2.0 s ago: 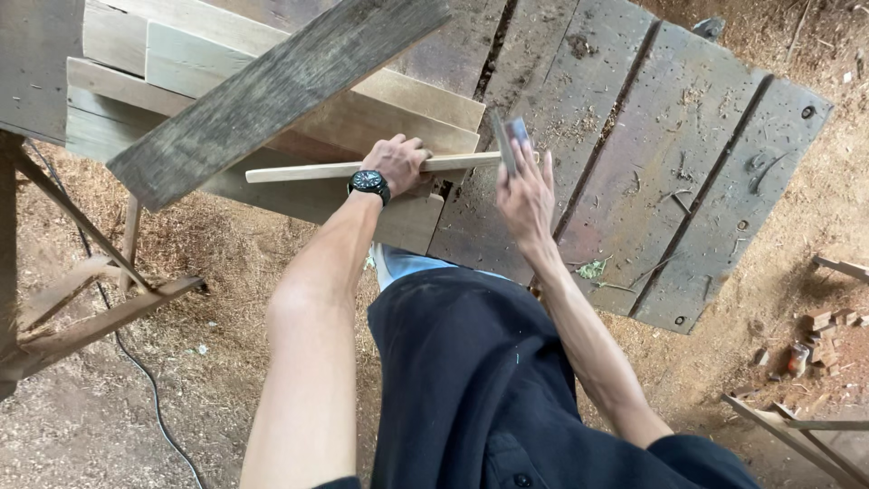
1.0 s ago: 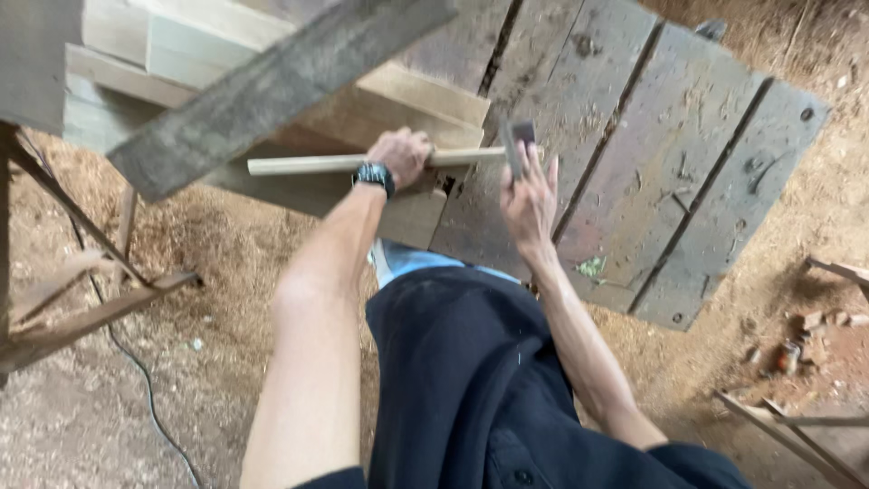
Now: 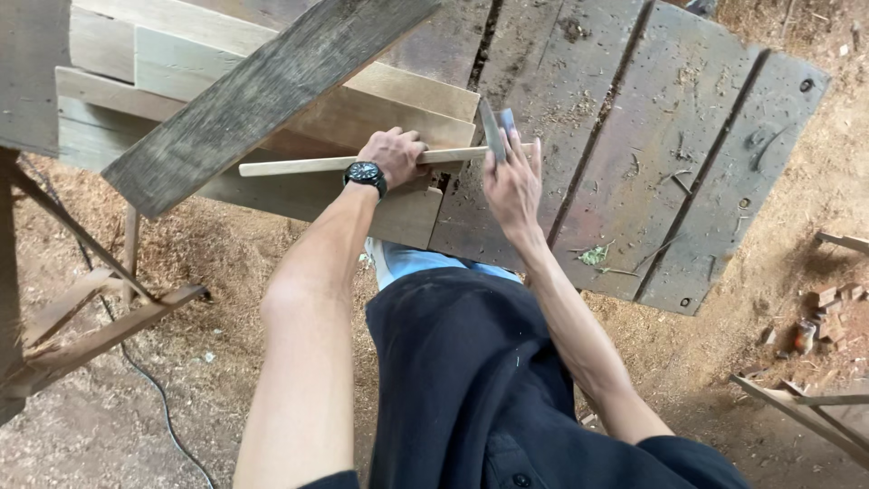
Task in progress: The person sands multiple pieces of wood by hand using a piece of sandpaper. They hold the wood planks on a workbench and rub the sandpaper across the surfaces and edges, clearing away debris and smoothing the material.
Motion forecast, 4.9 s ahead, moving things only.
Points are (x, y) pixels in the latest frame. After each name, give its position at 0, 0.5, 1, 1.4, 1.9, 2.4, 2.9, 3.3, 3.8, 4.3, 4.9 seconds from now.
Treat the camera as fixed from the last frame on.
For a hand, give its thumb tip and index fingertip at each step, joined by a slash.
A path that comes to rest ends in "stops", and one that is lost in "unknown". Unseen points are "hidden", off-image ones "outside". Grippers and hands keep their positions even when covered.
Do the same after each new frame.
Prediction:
folded gray sandpaper: (497, 132) (494, 150) (503, 123) (506, 121) (518, 127) (520, 142) (512, 125) (516, 139) (530, 122) (531, 134) (537, 134)
right hand: (490, 154)/(497, 125) (486, 179)/(495, 151) (497, 147)/(501, 165) (503, 143)/(506, 135) (513, 145)/(516, 114) (516, 162)/(516, 151) (510, 143)/(512, 167) (515, 159)/(511, 157) (529, 138)/(526, 170) (531, 157)/(524, 175) (528, 157)/(534, 129)

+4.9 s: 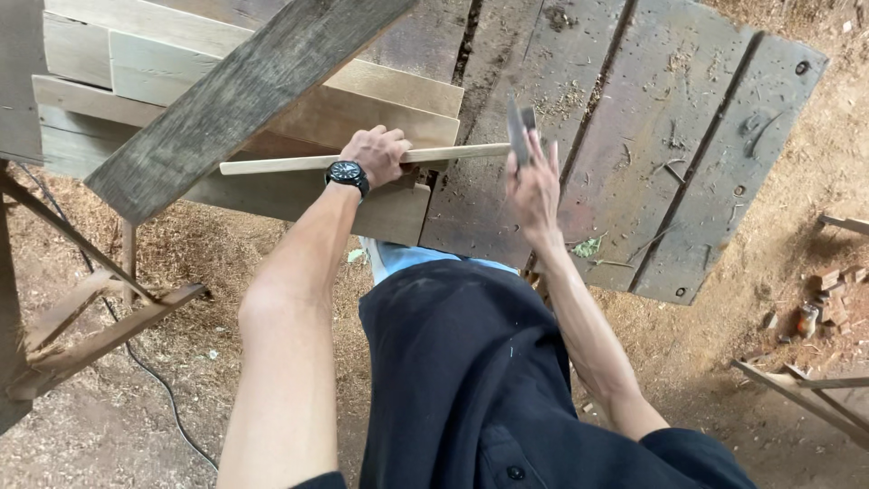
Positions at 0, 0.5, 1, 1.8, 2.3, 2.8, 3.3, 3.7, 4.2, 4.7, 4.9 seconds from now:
folded gray sandpaper: (520, 132) (516, 144) (521, 129) (513, 133) (502, 148) (497, 120) (504, 120) (495, 124) (520, 117) (511, 130) (514, 136)
right hand: (512, 155)/(517, 127) (510, 171)/(515, 148) (514, 149)/(510, 162) (504, 153)/(514, 129) (495, 174)/(502, 152) (497, 140)/(500, 153) (503, 141)/(505, 171) (489, 144)/(491, 168) (513, 143)/(516, 169) (511, 147)/(514, 175) (516, 149)/(522, 177)

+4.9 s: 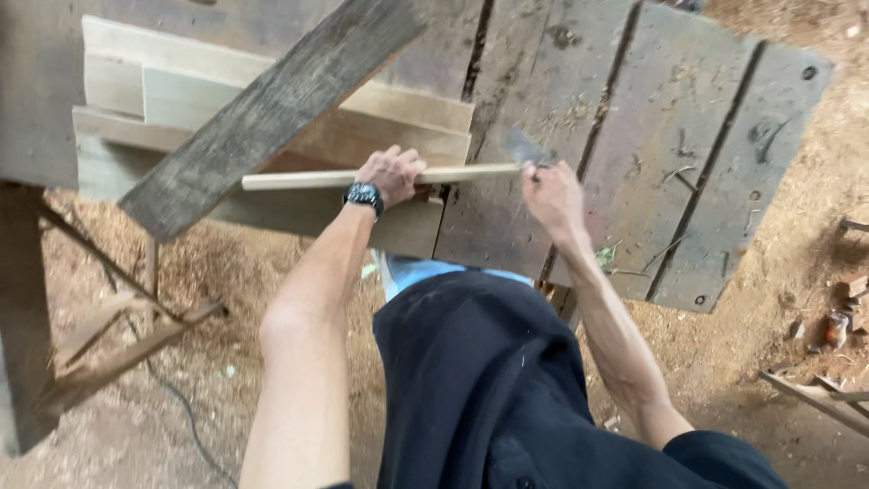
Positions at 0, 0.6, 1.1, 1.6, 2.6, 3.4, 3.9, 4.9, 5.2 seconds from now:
folded gray sandpaper: (524, 149) (543, 137) (517, 143) (507, 143) (506, 137) (518, 147) (514, 145) (534, 128) (532, 137)
right hand: (526, 162)/(532, 189) (542, 154)/(541, 184) (511, 163)/(520, 192) (505, 166)/(510, 146) (504, 157)/(505, 124) (511, 171)/(520, 145) (509, 169)/(515, 148) (530, 152)/(529, 177) (525, 162)/(525, 181)

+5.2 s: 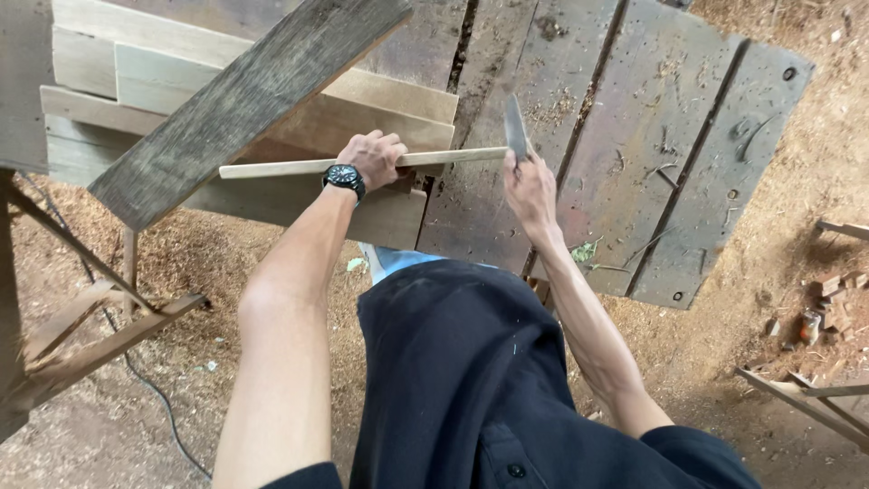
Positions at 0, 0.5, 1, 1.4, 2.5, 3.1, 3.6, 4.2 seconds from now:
folded gray sandpaper: (516, 129) (497, 148) (484, 130) (478, 131) (467, 129) (471, 130) (457, 134) (453, 131)
right hand: (509, 154)/(510, 173) (492, 175)/(503, 151) (485, 144)/(488, 154) (481, 144)/(488, 174) (468, 146)/(478, 177) (465, 154)/(471, 160) (451, 156)/(455, 126) (449, 156)/(457, 125)

